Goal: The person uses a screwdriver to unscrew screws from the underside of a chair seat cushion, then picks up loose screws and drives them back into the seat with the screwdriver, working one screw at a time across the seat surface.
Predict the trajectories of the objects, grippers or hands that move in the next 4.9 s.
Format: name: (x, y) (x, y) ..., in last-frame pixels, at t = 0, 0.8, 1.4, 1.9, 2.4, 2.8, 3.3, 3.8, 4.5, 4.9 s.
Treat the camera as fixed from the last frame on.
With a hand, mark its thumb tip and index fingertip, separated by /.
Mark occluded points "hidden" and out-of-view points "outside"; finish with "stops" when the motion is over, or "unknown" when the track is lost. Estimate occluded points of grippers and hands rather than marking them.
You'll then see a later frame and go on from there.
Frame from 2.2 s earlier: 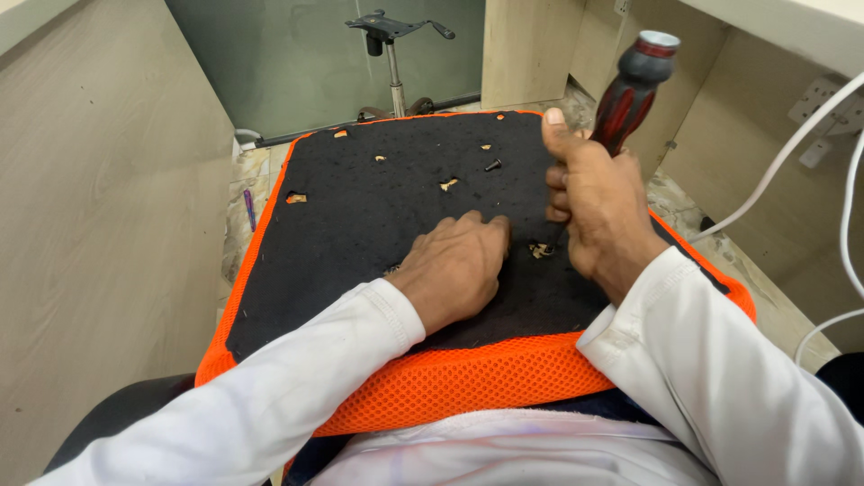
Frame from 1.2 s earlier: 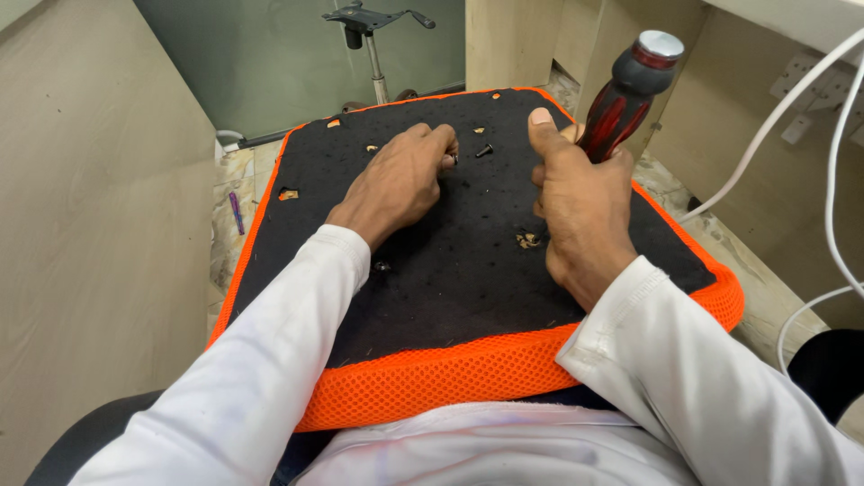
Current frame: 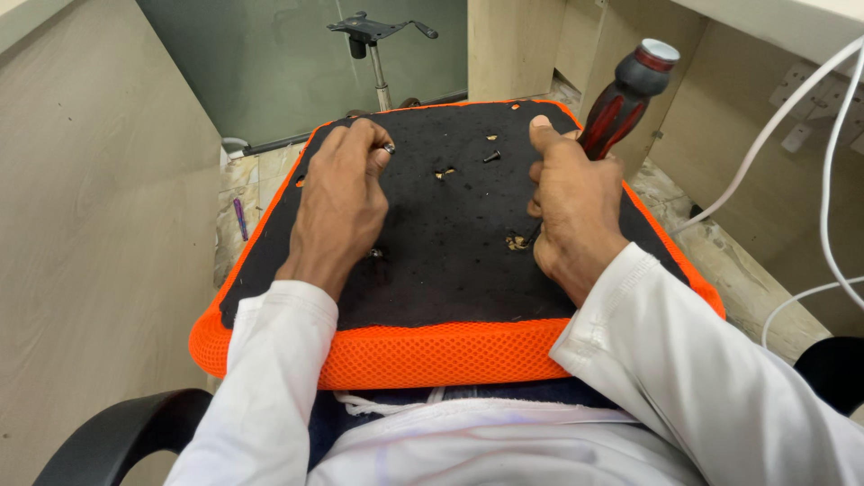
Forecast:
red and black screwdriver: (602, 135) (568, 138) (551, 143) (514, 151) (549, 153) (538, 157) (528, 154) (531, 118) (517, 120) (509, 121)
black metal screw: (390, 147) (339, 142) (436, 188) (439, 228) (461, 255) (454, 260) (461, 256) (451, 250) stops
left hand: (385, 148)/(383, 147) (333, 143)/(334, 144) (435, 190)/(441, 198) (445, 219)/(444, 227) (457, 254)/(460, 253) (446, 258)/(444, 260) (456, 275)/(478, 245) (449, 268)/(461, 259) (452, 274)/(461, 264) (455, 262)/(457, 266)
right hand: (536, 123)/(561, 144) (511, 128)/(525, 156) (483, 133)/(500, 163) (476, 173)/(493, 158) (519, 156)/(526, 152) (506, 167)/(517, 161) (500, 160)/(504, 159) (501, 136)/(519, 82) (485, 147)/(500, 88) (476, 147)/(492, 85)

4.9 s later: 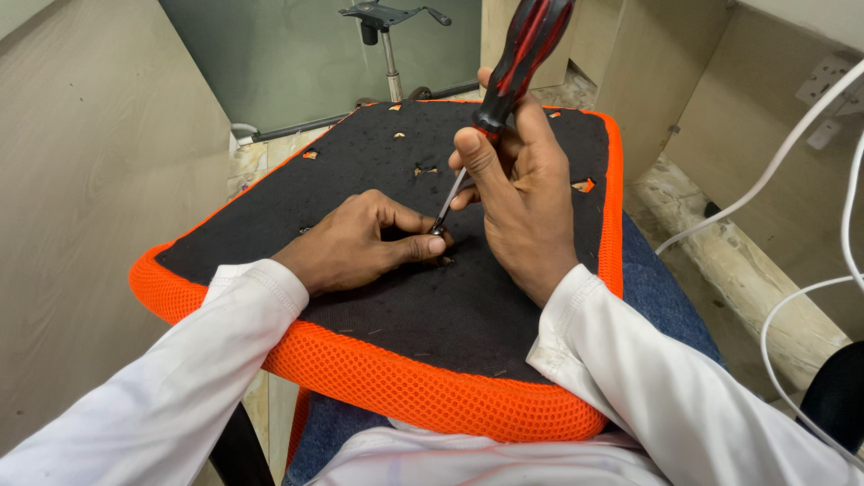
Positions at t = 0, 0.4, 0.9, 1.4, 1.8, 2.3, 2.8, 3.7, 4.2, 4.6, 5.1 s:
red and black screwdriver: (495, 108) (450, 101) (430, 107) (436, 109) (429, 104) (475, 93) (436, 94) (447, 93) (456, 97) (438, 102) (428, 107)
black metal screw: (439, 236) (447, 241) (441, 235) (439, 239) (441, 250) stops
left hand: (441, 249)/(444, 252) (449, 254)/(460, 255) (444, 247)/(453, 249) (444, 247)/(457, 249) (453, 230)/(452, 252) (452, 226)/(451, 253) (447, 232)/(453, 239) (450, 220)/(457, 234) (449, 227)/(457, 234) (450, 238)/(443, 249) (450, 244)/(442, 252)
right hand: (460, 133)/(481, 72) (441, 134)/(448, 80) (426, 155)/(434, 91) (425, 158)/(478, 115) (412, 159)/(446, 105) (482, 99)/(456, 65) (419, 115)/(408, 81) (471, 103)/(423, 85) (482, 94)/(426, 84) (433, 124)/(418, 108) (422, 135)/(424, 115)

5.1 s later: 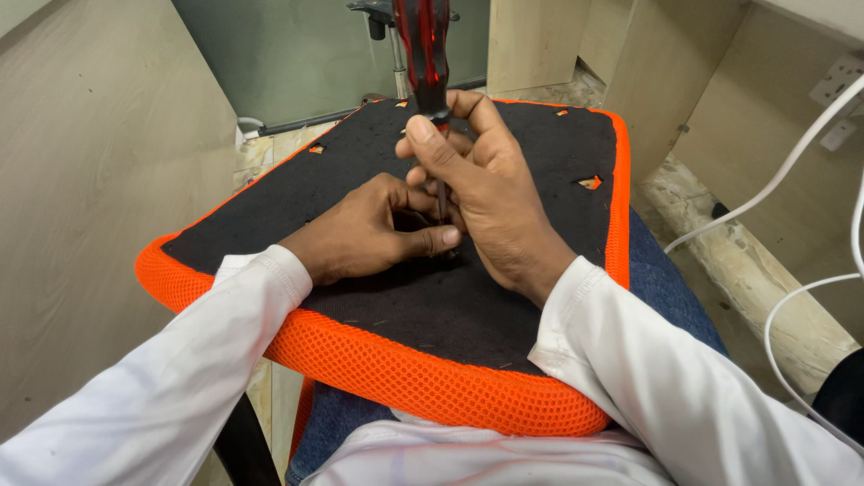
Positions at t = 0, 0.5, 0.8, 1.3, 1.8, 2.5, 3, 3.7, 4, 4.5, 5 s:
red and black screwdriver: (432, 100) (431, 97) (422, 97) (444, 95) (438, 97) (431, 91) (445, 112) (426, 108) (418, 105) stops
left hand: (453, 239)/(445, 247) (450, 225)/(454, 236) (453, 224)/(454, 239) (452, 225)/(458, 243) (449, 228)/(458, 236) (451, 226)/(461, 240) (453, 216)/(453, 202) (451, 225)/(450, 239) (447, 219)/(454, 237) (451, 219)/(454, 239) (454, 226)/(444, 245)
right hand: (426, 128)/(428, 109) (459, 106)/(406, 104) (433, 125)/(433, 106) (436, 127)/(444, 122) (432, 129)/(435, 107) (434, 104)/(405, 95) (416, 129)/(410, 76) (405, 134)/(426, 99) (443, 105)/(407, 88) (412, 127)/(409, 87) (404, 142)/(425, 105)

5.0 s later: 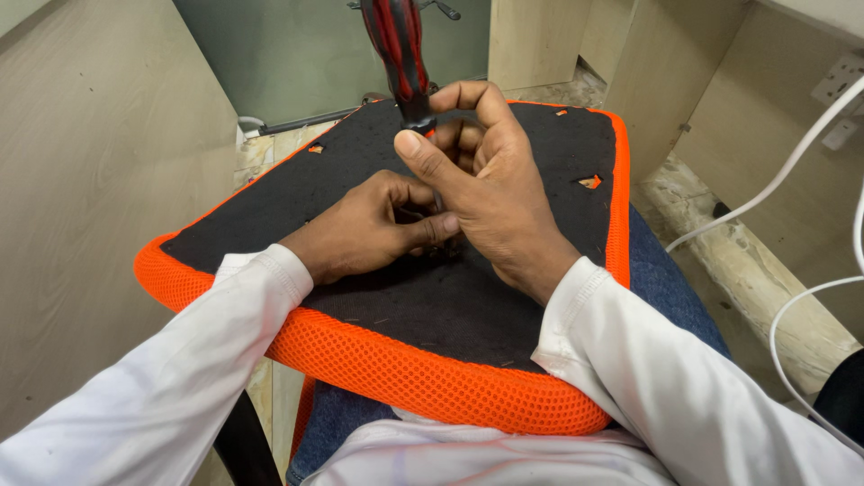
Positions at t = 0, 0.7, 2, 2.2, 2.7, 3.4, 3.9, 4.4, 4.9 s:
red and black screwdriver: (416, 108) (429, 102) (426, 99) (427, 107) (429, 103) (435, 101) (445, 99) (446, 105) (447, 98)
left hand: (457, 225)/(447, 245) (454, 217)/(460, 233) (456, 222)/(453, 240) (453, 217)/(456, 238) (455, 220)/(450, 231) (453, 233)/(455, 233) (447, 217)/(466, 232) (448, 237)/(455, 220) (458, 249)/(466, 229)
right hand: (407, 140)/(428, 103) (421, 132)/(441, 98) (437, 120)/(427, 105) (416, 135)/(432, 104) (427, 131)/(439, 99) (436, 114)/(423, 98) (473, 105)/(423, 89) (425, 123)/(429, 99) (443, 113)/(440, 97)

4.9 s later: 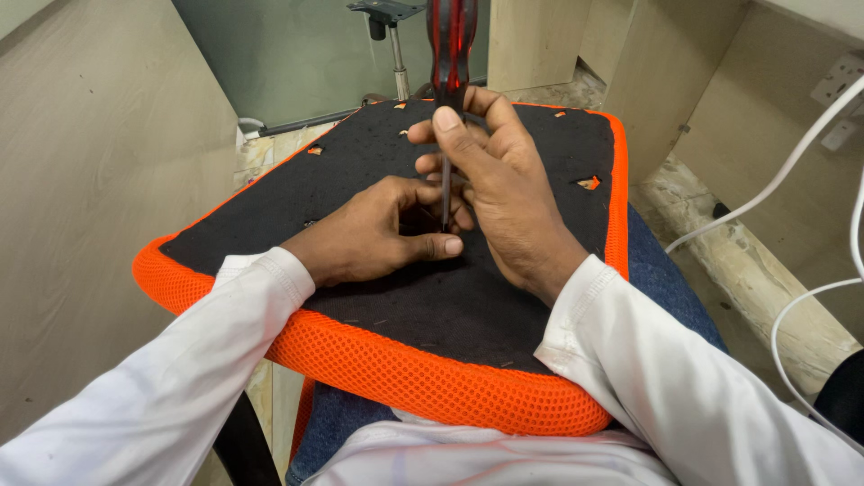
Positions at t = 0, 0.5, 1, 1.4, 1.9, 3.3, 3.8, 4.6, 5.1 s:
red and black screwdriver: (450, 99) (459, 98) (449, 114) (434, 107) (438, 104) (453, 115) (433, 110) (438, 113) (447, 115)
black metal screw: (445, 232) (448, 235) (447, 249) stops
left hand: (460, 249)/(468, 230) (455, 247)/(473, 227) (450, 228)/(442, 217) (451, 220)/(464, 216) (450, 220)/(470, 222) (446, 212)/(456, 208) (442, 190)/(455, 203) (445, 206)/(462, 210) (454, 224)/(460, 235)
right hand: (446, 114)/(443, 98) (450, 111)/(430, 81) (420, 125)/(423, 119) (455, 112)/(417, 104) (438, 120)/(407, 109) (429, 130)/(437, 118) (431, 133)/(431, 107) (451, 121)/(415, 107) (433, 136)/(425, 103)

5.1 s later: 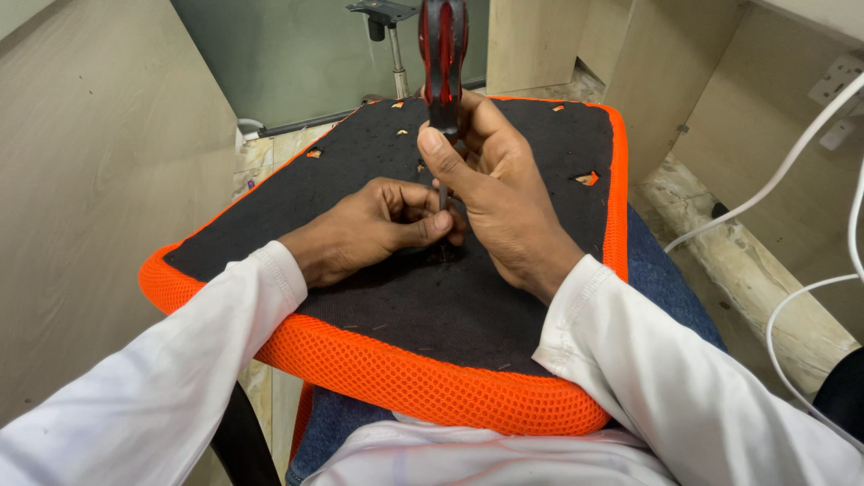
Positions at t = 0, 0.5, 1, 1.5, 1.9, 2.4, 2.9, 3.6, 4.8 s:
red and black screwdriver: (443, 115) (430, 118) (437, 115) (431, 120) (437, 117) (450, 111) (460, 115) (466, 115) (437, 115)
left hand: (452, 223)/(458, 234) (448, 223)/(459, 221) (446, 218)/(460, 221) (451, 230)/(462, 227) (449, 241)/(456, 238) (454, 231)/(465, 226) (454, 228)/(467, 234) (450, 225)/(467, 228) (448, 224)/(467, 220)
right hand: (429, 135)/(421, 103) (438, 137)/(429, 106) (481, 118)/(424, 120) (463, 117)/(423, 123) (443, 136)/(445, 127) (454, 130)/(444, 123) (476, 122)/(430, 112) (495, 110)/(432, 99) (466, 120)/(435, 103)

